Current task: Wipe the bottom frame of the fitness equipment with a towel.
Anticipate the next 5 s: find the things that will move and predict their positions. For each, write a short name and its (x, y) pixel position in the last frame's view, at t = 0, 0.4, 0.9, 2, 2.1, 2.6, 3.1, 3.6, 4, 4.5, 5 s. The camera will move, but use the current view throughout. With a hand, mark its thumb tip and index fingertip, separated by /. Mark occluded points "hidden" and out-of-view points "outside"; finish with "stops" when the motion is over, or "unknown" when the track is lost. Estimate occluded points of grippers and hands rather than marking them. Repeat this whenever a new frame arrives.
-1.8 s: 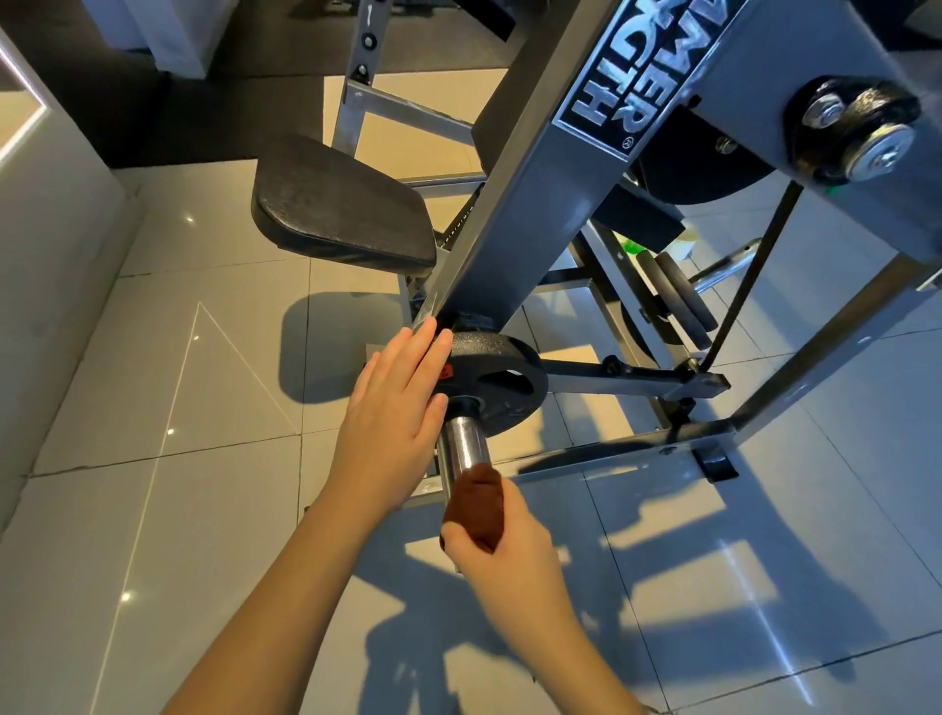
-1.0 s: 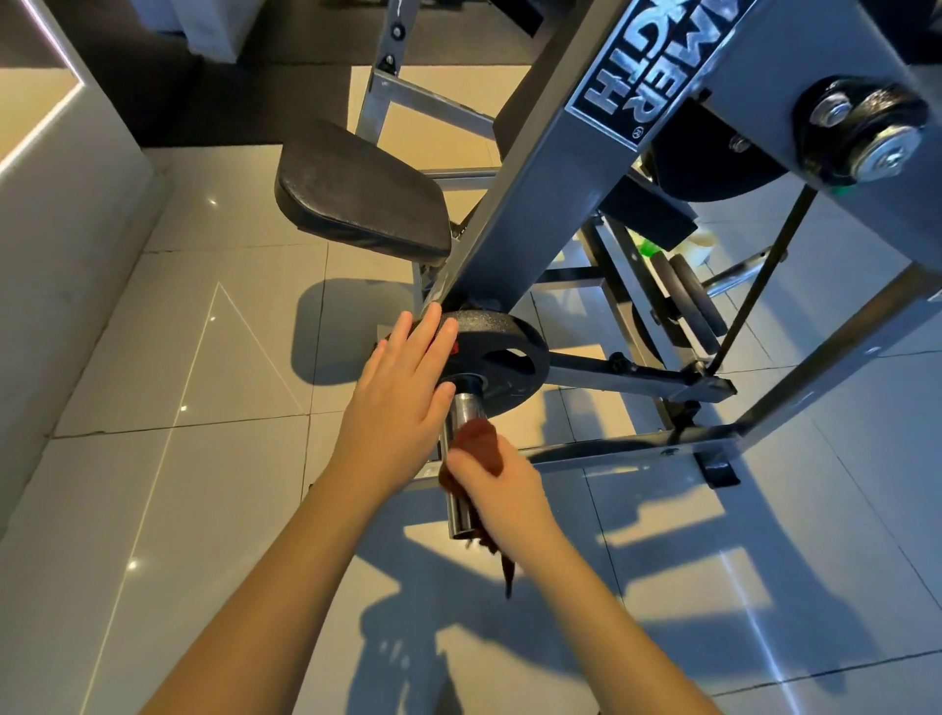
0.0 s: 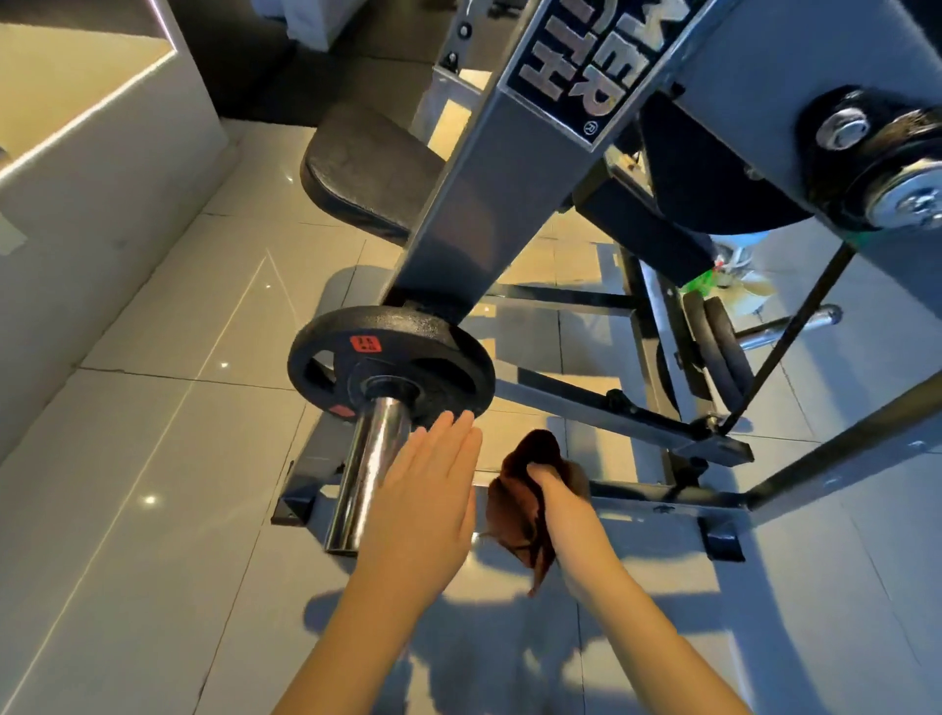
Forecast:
dark reddish-brown towel: (523, 504) (572, 506) (572, 501) (608, 493) (621, 499) (692, 502) (716, 504) (682, 500) (659, 500) (591, 488) (540, 486)
left hand: (466, 495)/(474, 438) (518, 506)/(514, 450) (523, 512)/(526, 490) (568, 515)/(573, 491) (576, 515)/(578, 496) (626, 521)/(637, 495) (636, 527)/(650, 501) (631, 526)/(645, 503) (611, 521)/(623, 497) (530, 506)/(529, 485) (465, 511)/(464, 487)
right hand: (525, 461)/(521, 468) (568, 495)/(566, 499) (569, 500)/(572, 492) (608, 499)/(604, 494) (629, 498)/(624, 492) (688, 493)/(693, 488) (708, 495)/(704, 491) (674, 499)/(679, 484) (650, 498)/(654, 483) (566, 495)/(569, 481) (515, 490)/(518, 475)

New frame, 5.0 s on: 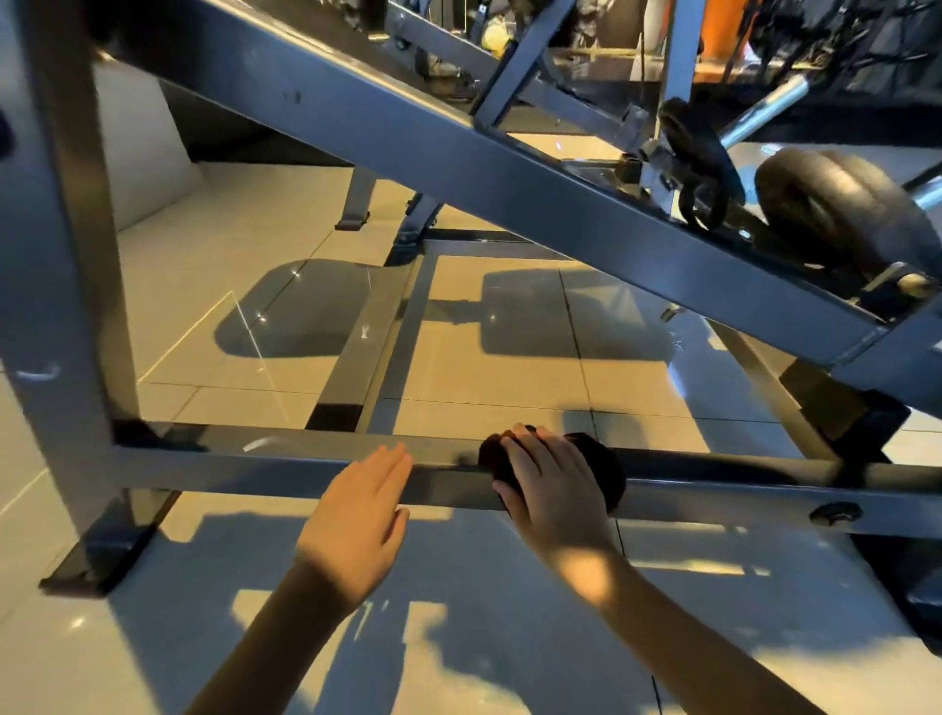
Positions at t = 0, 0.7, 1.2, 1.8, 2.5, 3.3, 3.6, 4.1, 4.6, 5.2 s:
dark reddish-brown towel: (556, 466) (402, 457) (348, 451) (323, 452) (338, 453) (365, 464) (358, 465) (282, 457) (277, 454) (155, 466)
left hand: (396, 528)/(397, 477) (256, 502)/(244, 463) (217, 526)/(210, 456) (191, 545)/(190, 466) (191, 542)/(193, 458) (183, 507)/(185, 437) (186, 503)/(187, 435) (194, 496)/(175, 425) (194, 487)/(178, 439) (125, 429)/(131, 418)
right hand: (501, 474)/(509, 451) (335, 467)/(342, 417) (263, 466)/(271, 420) (272, 479)/(253, 428) (279, 479)/(263, 421) (346, 486)/(281, 439) (321, 485)/(278, 431) (235, 476)/(207, 422) (229, 466)/(210, 430) (154, 374)/(140, 399)

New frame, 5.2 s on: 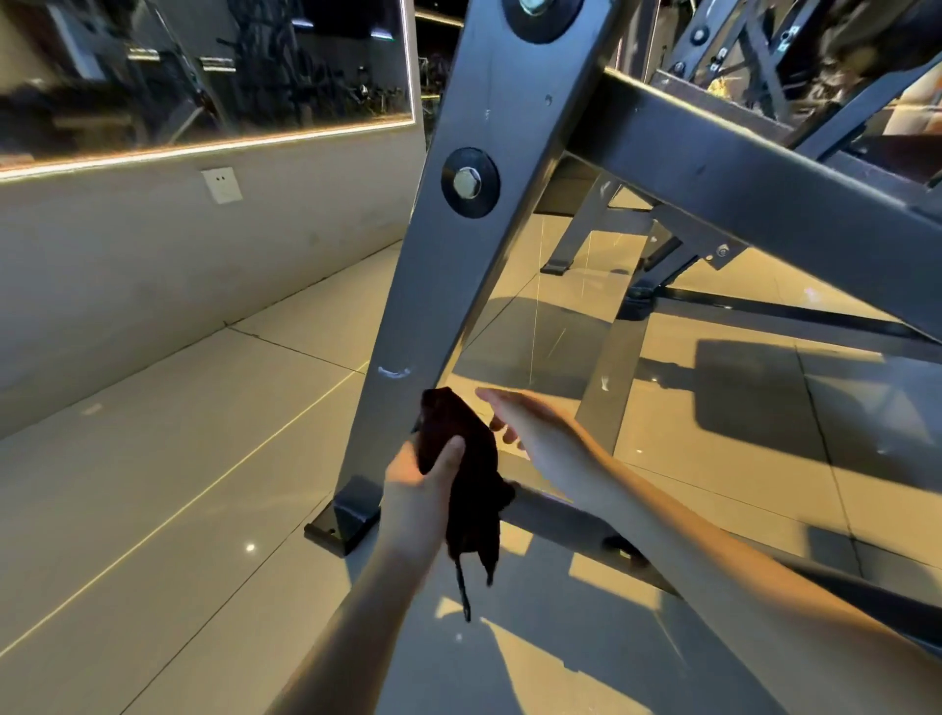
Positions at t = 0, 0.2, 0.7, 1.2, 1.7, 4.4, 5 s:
dark reddish-brown towel: (465, 472) (378, 344) (414, 285) (411, 280) (418, 278) (384, 415) (367, 433)
left hand: (455, 434)/(450, 423) (395, 359)/(378, 343) (464, 290)/(395, 237) (451, 261)/(386, 224) (470, 274)/(416, 228) (419, 402)/(363, 385) (376, 405)/(343, 414)
right hand: (486, 393)/(472, 412) (493, 358)/(490, 321) (488, 277)/(505, 260) (492, 217)/(469, 162) (476, 216)/(455, 171) (426, 286)/(401, 240) (422, 288)/(397, 246)

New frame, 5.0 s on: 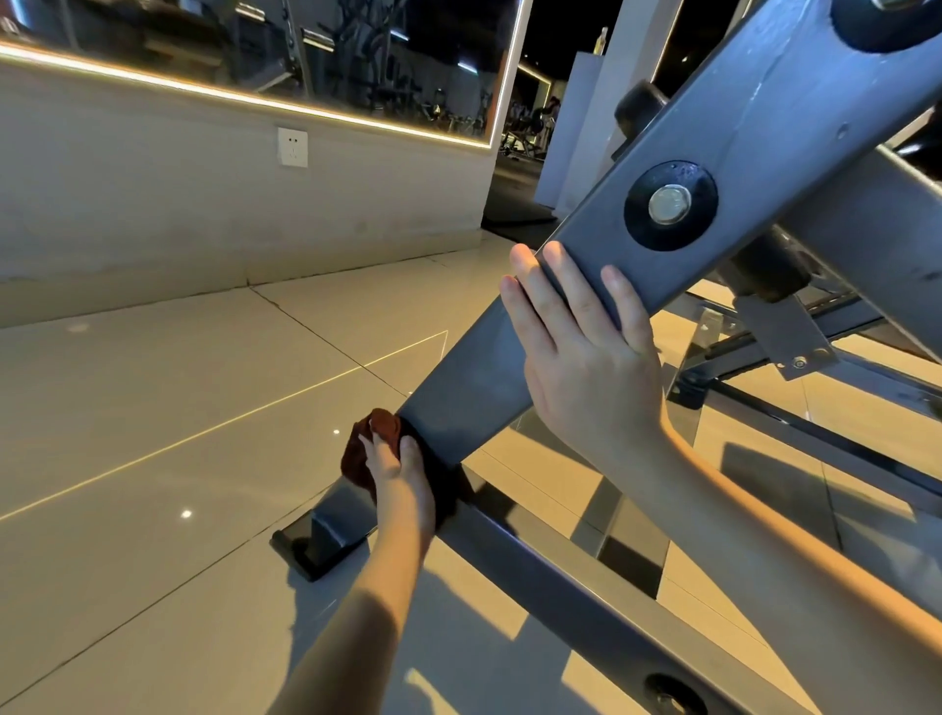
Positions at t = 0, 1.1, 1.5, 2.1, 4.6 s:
dark reddish-brown towel: (389, 454) (439, 417) (487, 385) (519, 319) (819, 524)
left hand: (411, 426)/(365, 424) (500, 403)/(442, 367) (552, 389)/(495, 332) (587, 303)/(515, 242) (822, 533)/(822, 467)
right hand: (536, 315)/(521, 258) (576, 339)/(557, 279) (636, 340)/(598, 311) (710, 346)/(660, 295) outside/(924, 451)

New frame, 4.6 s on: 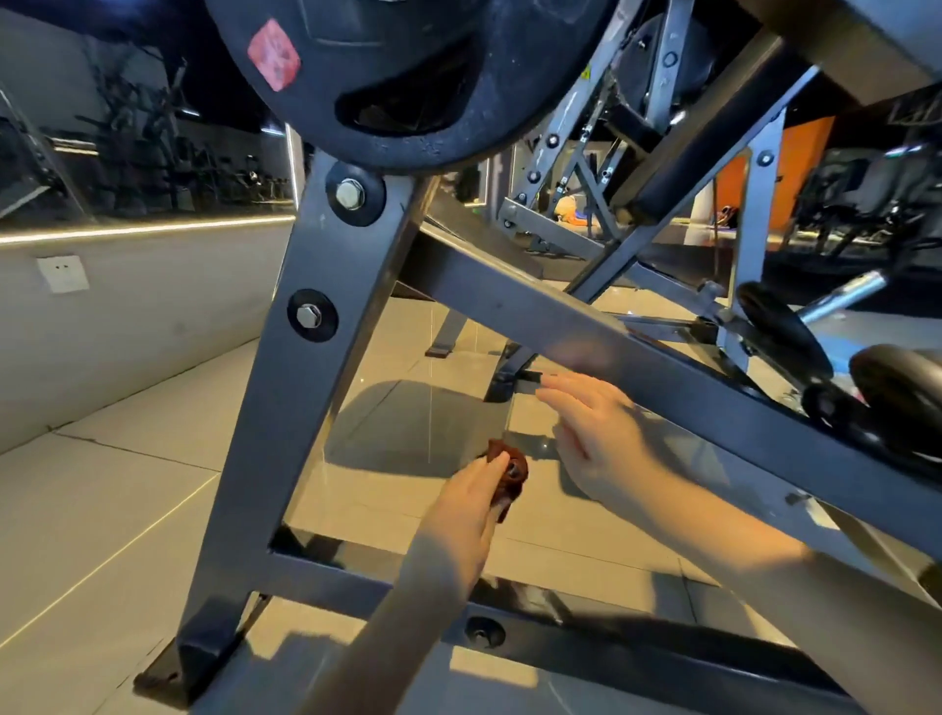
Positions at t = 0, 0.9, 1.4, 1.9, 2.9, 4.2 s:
dark reddish-brown towel: (505, 472) (488, 602) (521, 623) (638, 642) outside outside
left hand: (504, 477)/(502, 433) (477, 609)/(468, 585) (471, 613)/(460, 582) (549, 623)/(549, 598) outside outside
right hand: (560, 434)/(542, 404) (472, 602)/(480, 546) (528, 593)/(540, 572) (655, 632)/(656, 594) outside outside

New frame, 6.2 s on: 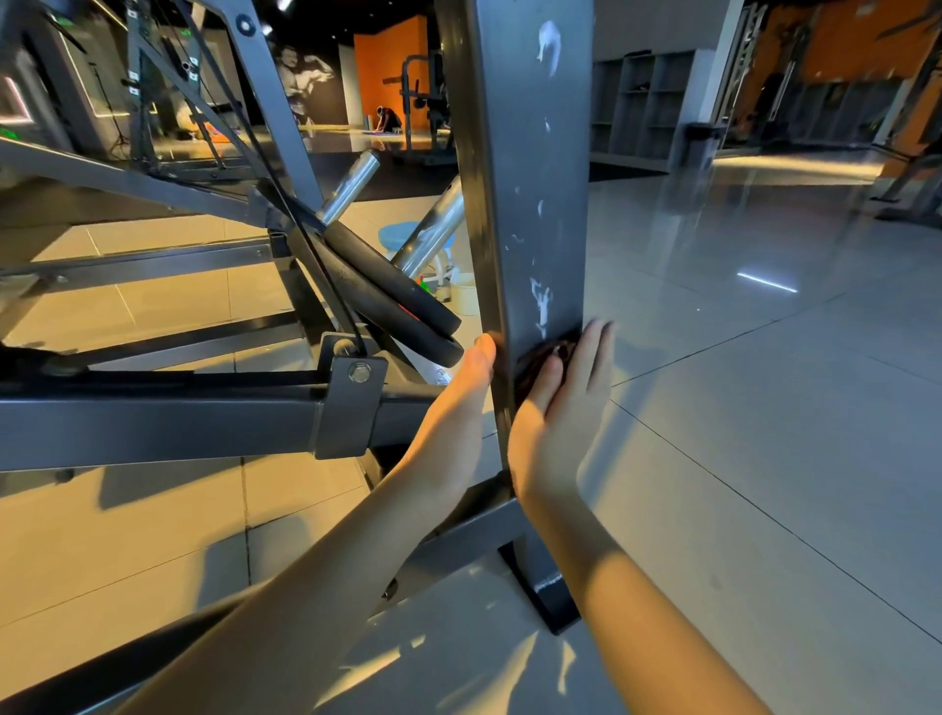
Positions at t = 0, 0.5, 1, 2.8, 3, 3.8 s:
dark reddish-brown towel: (545, 366) (547, 331) (540, 301) hidden (553, 184) (561, 143)
right hand: (562, 351)/(600, 315) (547, 329)/(604, 285) (532, 304)/(593, 247) unknown

